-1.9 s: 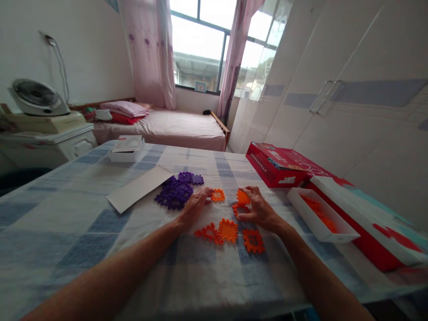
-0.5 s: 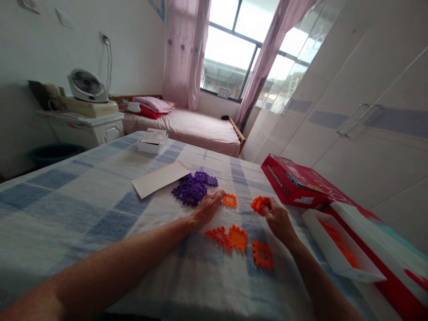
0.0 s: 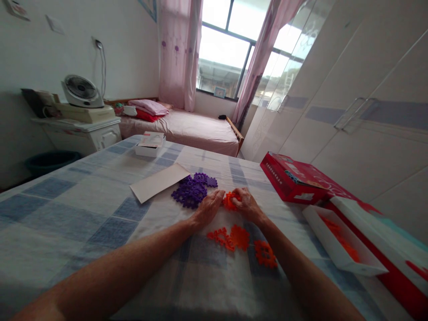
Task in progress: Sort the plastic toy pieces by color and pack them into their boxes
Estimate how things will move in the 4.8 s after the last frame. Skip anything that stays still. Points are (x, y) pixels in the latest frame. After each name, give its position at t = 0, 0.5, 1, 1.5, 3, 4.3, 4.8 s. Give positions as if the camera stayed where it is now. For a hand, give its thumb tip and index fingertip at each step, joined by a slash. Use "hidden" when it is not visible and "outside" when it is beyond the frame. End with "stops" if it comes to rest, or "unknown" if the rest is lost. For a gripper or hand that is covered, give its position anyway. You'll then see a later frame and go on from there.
bunch of orange toy pieces: (231, 200) (330, 209) (329, 217) hidden hidden hidden hidden
orange square frame piece: (265, 254) (265, 254) (265, 254) (264, 250) (222, 232) (337, 227) (343, 232)
solid orange square piece: (239, 237) (239, 237) (239, 237) (239, 237) (221, 232) hidden hidden
right hand: (232, 198)/(231, 198) (334, 204)/(332, 198) (328, 219)/(321, 211) (262, 258)/(262, 245) (228, 238)/(220, 235) (334, 227)/(335, 221) (340, 233)/(338, 227)

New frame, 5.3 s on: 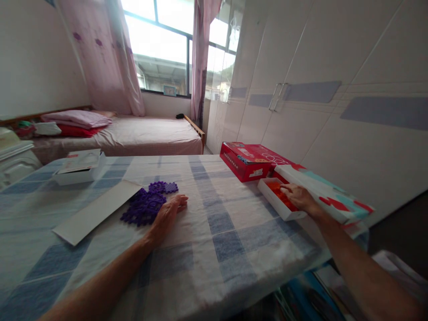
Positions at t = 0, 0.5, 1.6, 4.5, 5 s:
long white cardboard lid: (98, 211) (98, 211) (98, 211) hidden (285, 195)
left hand: (181, 195)/(189, 200) (181, 195)/(189, 200) (178, 196)/(184, 192) (189, 204)/(198, 201) (190, 204)/(201, 203)
right hand: (282, 188)/(279, 188) (291, 192)/(284, 191) (275, 186)/(273, 178) unknown

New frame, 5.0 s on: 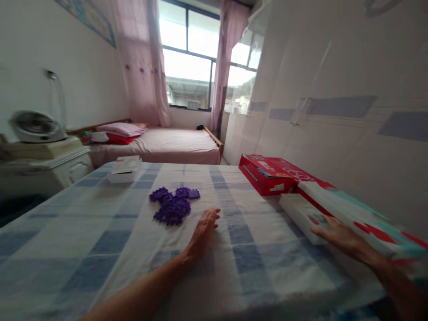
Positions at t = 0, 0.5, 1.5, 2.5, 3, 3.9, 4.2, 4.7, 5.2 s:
small white box: (124, 176) (124, 176) (126, 169) (232, 219) (236, 230) (256, 230) (249, 219) stops
white lid with light bulb picture: (126, 165) (126, 165) (127, 162) (233, 207) (239, 210) (244, 212) (235, 202) (208, 195) (148, 173)
left hand: (214, 211)/(222, 211) (196, 193)/(197, 184) (134, 171)/(122, 167) (233, 224)/(222, 206) (230, 228)/(228, 210) (249, 239)/(245, 218) (232, 213)/(228, 205) (196, 200)/(194, 191) (146, 182)/(148, 186)
right hand: (316, 225)/(320, 218) (261, 210)/(261, 200) unknown

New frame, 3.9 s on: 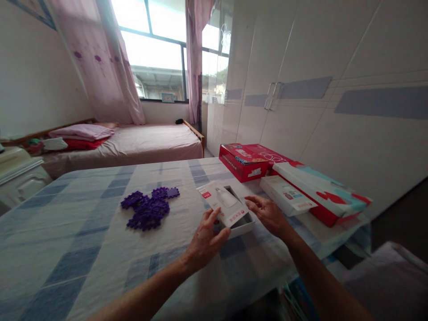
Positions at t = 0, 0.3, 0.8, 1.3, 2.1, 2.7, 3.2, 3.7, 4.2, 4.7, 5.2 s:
small white box: (234, 218) (225, 208) stops
white lid with light bulb picture: (222, 202) (211, 194) (182, 192) (110, 180) (141, 184) (165, 187) (165, 188) (143, 185) (150, 187) (141, 186) (149, 187)
bunch of purple toy pieces: (162, 194) (162, 194) (162, 194) (161, 195) (167, 209) (171, 210) (170, 209) (190, 186) (214, 206) stops
bunch of purple toy pieces: (148, 213) (148, 213) (148, 213) (148, 213) (148, 213) (148, 213) (148, 213) (148, 213) (148, 213) (148, 213) (174, 224)
left hand: (228, 227)/(224, 208) (208, 206)/(206, 198) (171, 200)/(170, 190) (112, 189)/(116, 193) unknown
right hand: (249, 201)/(246, 199) (274, 207)/(273, 202) (240, 199)/(237, 194) (160, 199)/(171, 184) (167, 215)/(175, 202) (168, 216)/(174, 205) (174, 212)/(171, 204) (197, 192)/(192, 182) (225, 193)/(226, 187) (241, 217)/(238, 218) (170, 247)/(170, 213)

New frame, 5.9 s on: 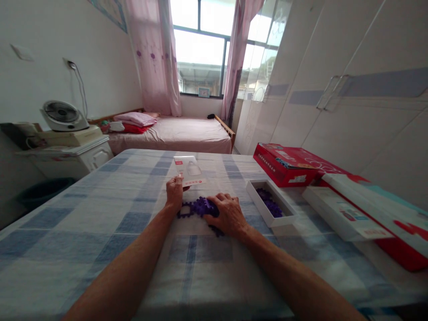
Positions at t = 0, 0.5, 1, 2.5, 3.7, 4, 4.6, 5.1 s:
bunch of purple toy pieces: (205, 207) (217, 197) (237, 194) hidden (269, 201) (269, 201) hidden hidden
stacked purple square frame pieces: (217, 229) (217, 229) (217, 229) (217, 229) (220, 225) (221, 227) (280, 194) (275, 205)
purple square frame piece: hidden hidden (232, 203) (232, 203) (222, 218) (222, 223) hidden hidden
right hand: (205, 217)/(206, 200) (215, 205)/(216, 190) (233, 198)/(234, 187) (261, 200)/(255, 198) (219, 226)/(220, 215) (219, 235)/(218, 218) (275, 192)/(275, 187) (283, 201)/(276, 199)

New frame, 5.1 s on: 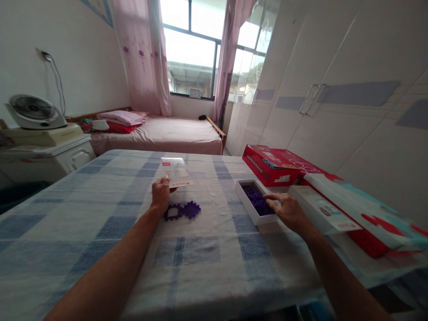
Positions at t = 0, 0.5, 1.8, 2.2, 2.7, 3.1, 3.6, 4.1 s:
white lid with light bulb picture: (177, 172) (167, 169) (169, 168) (175, 169) (208, 173) (224, 183) (258, 197) (252, 195)
pair of purple toy pieces: (183, 210) (183, 211) (240, 184) (256, 192) hidden hidden hidden hidden
left hand: (171, 177)/(173, 179) (161, 176)/(165, 176) (162, 175)/(166, 176) (170, 176)/(173, 178) (196, 181)/(199, 183) (210, 188)/(216, 192) (210, 189)/(218, 198) (211, 189)/(217, 199)
right hand: (268, 199)/(263, 198) (192, 209)/(197, 202) (241, 183)/(242, 178) (258, 189)/(255, 186) (246, 190)/(244, 181) (231, 194)/(235, 177) (277, 194)/(272, 187) (248, 205)/(258, 187)

